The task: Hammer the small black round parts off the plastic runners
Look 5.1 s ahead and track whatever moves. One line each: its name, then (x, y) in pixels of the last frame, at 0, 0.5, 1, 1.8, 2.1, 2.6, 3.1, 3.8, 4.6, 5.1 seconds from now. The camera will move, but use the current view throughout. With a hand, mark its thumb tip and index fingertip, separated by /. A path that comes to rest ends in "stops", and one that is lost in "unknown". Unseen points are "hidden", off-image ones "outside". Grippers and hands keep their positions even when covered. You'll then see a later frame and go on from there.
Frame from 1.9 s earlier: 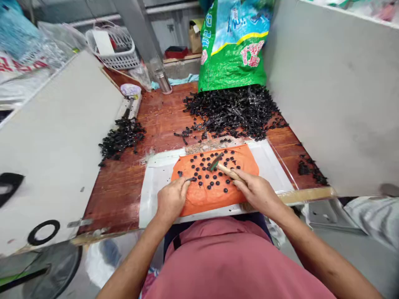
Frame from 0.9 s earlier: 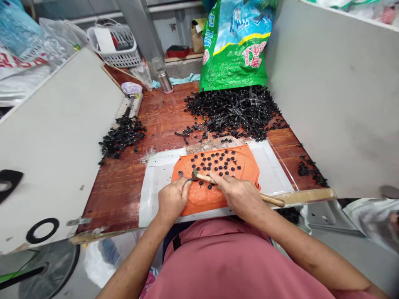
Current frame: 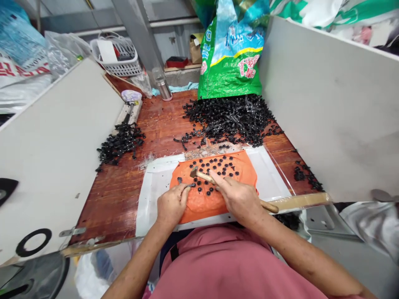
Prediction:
wooden-handled hammer: (227, 188) (275, 173) (270, 175) (269, 176) (270, 176) (271, 176) (272, 176) (253, 172) (221, 169) (229, 160)
black plastic runner: (186, 185) (96, 146) hidden hidden hidden hidden hidden hidden hidden hidden
black plastic runner: (183, 140) (183, 140) (183, 139) (184, 172) (185, 168) (186, 169) (186, 169) (186, 170) (185, 171) (180, 168)
left hand: (187, 188)/(189, 188) (94, 138)/(84, 132) (181, 145)/(186, 145) (182, 169)/(180, 180) (184, 166)/(182, 176) (185, 165)/(183, 175) (185, 165)/(184, 175) (187, 167)/(183, 176) (186, 167)/(182, 177) (176, 167)/(178, 162)
right hand: (223, 188)/(211, 172) (276, 179)/(273, 168) (272, 179)/(270, 170) (270, 179)/(269, 170) (270, 179)/(268, 169) (270, 180)/(269, 170) (271, 179)/(270, 170) (251, 173)/(243, 160) (215, 169)/(203, 156) (224, 161)/(218, 145)

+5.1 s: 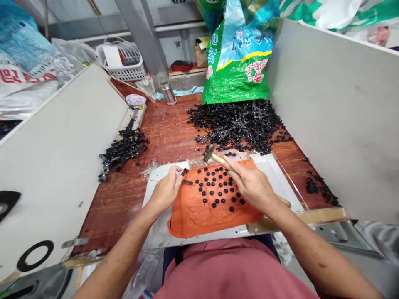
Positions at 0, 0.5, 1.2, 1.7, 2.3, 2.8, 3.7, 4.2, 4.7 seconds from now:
wooden-handled hammer: (237, 173) (256, 186) (245, 189) (241, 186) (241, 187) (231, 189) (219, 181) (213, 195) (219, 194)
black plastic runner: (185, 178) (188, 180) (189, 180) (188, 179) (189, 180) (190, 181) (180, 187) (195, 197) (208, 205)
left hand: (180, 177)/(182, 171) (189, 184)/(190, 187) (191, 183)/(191, 185) (190, 183)/(191, 187) (191, 184)/(191, 185) (191, 184)/(191, 185) (185, 179)/(187, 177) (181, 189)/(179, 180) (201, 217)/(212, 201)
right hand: (231, 173)/(224, 156) (255, 189)/(247, 172) (239, 189)/(229, 173) (234, 186)/(224, 172) (233, 187)/(223, 172) (224, 188)/(214, 174) (215, 187)/(213, 187) (204, 204)/(203, 204) (211, 205)/(209, 200)

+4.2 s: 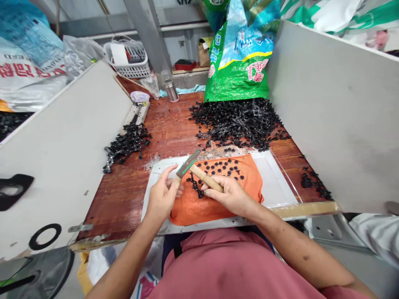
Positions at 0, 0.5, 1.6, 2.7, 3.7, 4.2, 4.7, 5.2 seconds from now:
wooden-handled hammer: (212, 184) (217, 182) (244, 171) (225, 184) (257, 193) stops
black plastic runner: (195, 185) (207, 192) (191, 177) (202, 194) (197, 187) stops
left hand: (182, 178)/(180, 171) (200, 203)/(210, 189) (193, 160)/(191, 166) (197, 187)/(195, 188) (193, 179)/(192, 184) (195, 179)/(193, 183) stops
right hand: (204, 192)/(202, 191) (209, 190)/(208, 187) (236, 178)/(234, 174) (218, 190)/(216, 190) (250, 197)/(246, 193) stops

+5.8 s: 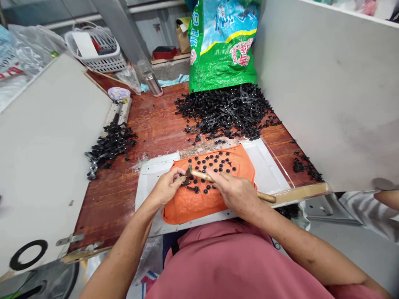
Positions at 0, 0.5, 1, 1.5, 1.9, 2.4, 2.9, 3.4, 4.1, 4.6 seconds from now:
wooden-handled hammer: (224, 183) (224, 183) (230, 172) (268, 173) (266, 174) (266, 173) (266, 173) (266, 174) stops
black plastic runner: (189, 184) (189, 184) (188, 183) (77, 145) hidden hidden hidden hidden hidden hidden
black plastic runner: hidden hidden hidden hidden hidden (190, 123) (182, 193) (189, 200) stops
left hand: (186, 179)/(186, 177) (185, 179)/(186, 178) (185, 177)/(184, 175) (71, 146)/(63, 139) (183, 134)/(185, 137) (191, 126)/(189, 132) (183, 187)/(179, 199) (189, 193)/(187, 205) stops
right hand: (219, 183)/(208, 172) (220, 184)/(207, 171) (226, 176)/(218, 158) (269, 178)/(265, 165) (267, 177)/(263, 165) stops

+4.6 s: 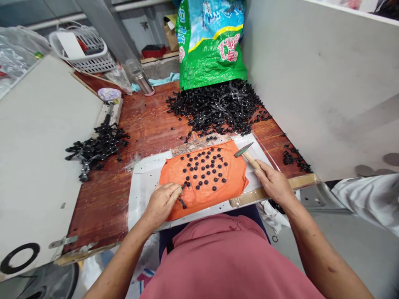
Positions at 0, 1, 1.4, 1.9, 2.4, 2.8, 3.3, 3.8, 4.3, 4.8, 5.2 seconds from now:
wooden-handled hammer: (258, 169) (234, 184) (221, 185) (221, 191) (222, 192) (247, 173) (251, 175) (252, 175) (220, 178) (218, 180) (199, 184)
black plastic runner: (181, 196) (182, 198) (183, 196) (182, 197) (182, 198) (164, 186) (176, 178) (177, 178) (178, 178) (177, 179) (177, 192)
left hand: (181, 188)/(181, 199) (182, 188)/(178, 200) (182, 189)/(179, 200) (182, 190)/(180, 200) (183, 190)/(181, 201) (168, 190)/(174, 181) (177, 181)/(177, 188) (179, 181)/(181, 186) (180, 180)/(181, 182) (179, 181)/(182, 183) (177, 177)/(180, 173)
right hand: (256, 170)/(253, 160) (230, 185)/(219, 170) (216, 189)/(203, 174) (218, 192)/(202, 179) (219, 193)/(202, 179) (245, 176)/(240, 162) (251, 177)/(248, 165) (252, 177)/(249, 165) (216, 181)/(201, 166) (213, 181)/(200, 168) (193, 194)/(191, 192)

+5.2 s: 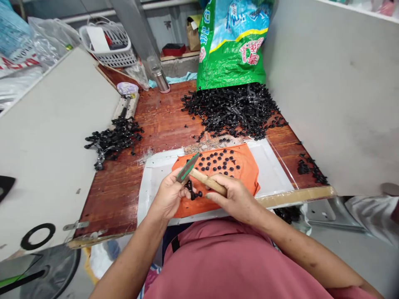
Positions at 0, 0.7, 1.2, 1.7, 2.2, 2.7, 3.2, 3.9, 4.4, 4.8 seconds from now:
wooden-handled hammer: (213, 184) (217, 181) (245, 172) (262, 178) (255, 175) (246, 177) (232, 173) (232, 176) (227, 178) (256, 171)
black plastic runner: (191, 190) (202, 199) (182, 183) (190, 178) (191, 178) (191, 177) (191, 178) (192, 178) (192, 178) (162, 163)
left hand: (193, 175)/(194, 171) (196, 204)/(206, 187) (182, 167)/(183, 172) (188, 162)/(189, 167) (188, 162)/(188, 165) (188, 162)/(189, 166) (187, 162)/(187, 164) (187, 164)/(187, 165) (187, 164)/(186, 165) (157, 149)/(155, 151)
right hand: (207, 195)/(205, 192) (209, 195)/(208, 193) (237, 176)/(234, 174) (256, 182)/(253, 179) (252, 177)/(246, 168) (241, 176)/(235, 166) (225, 174)/(217, 160) (220, 176)/(211, 163) (221, 178)/(210, 165) (252, 170)/(245, 156)

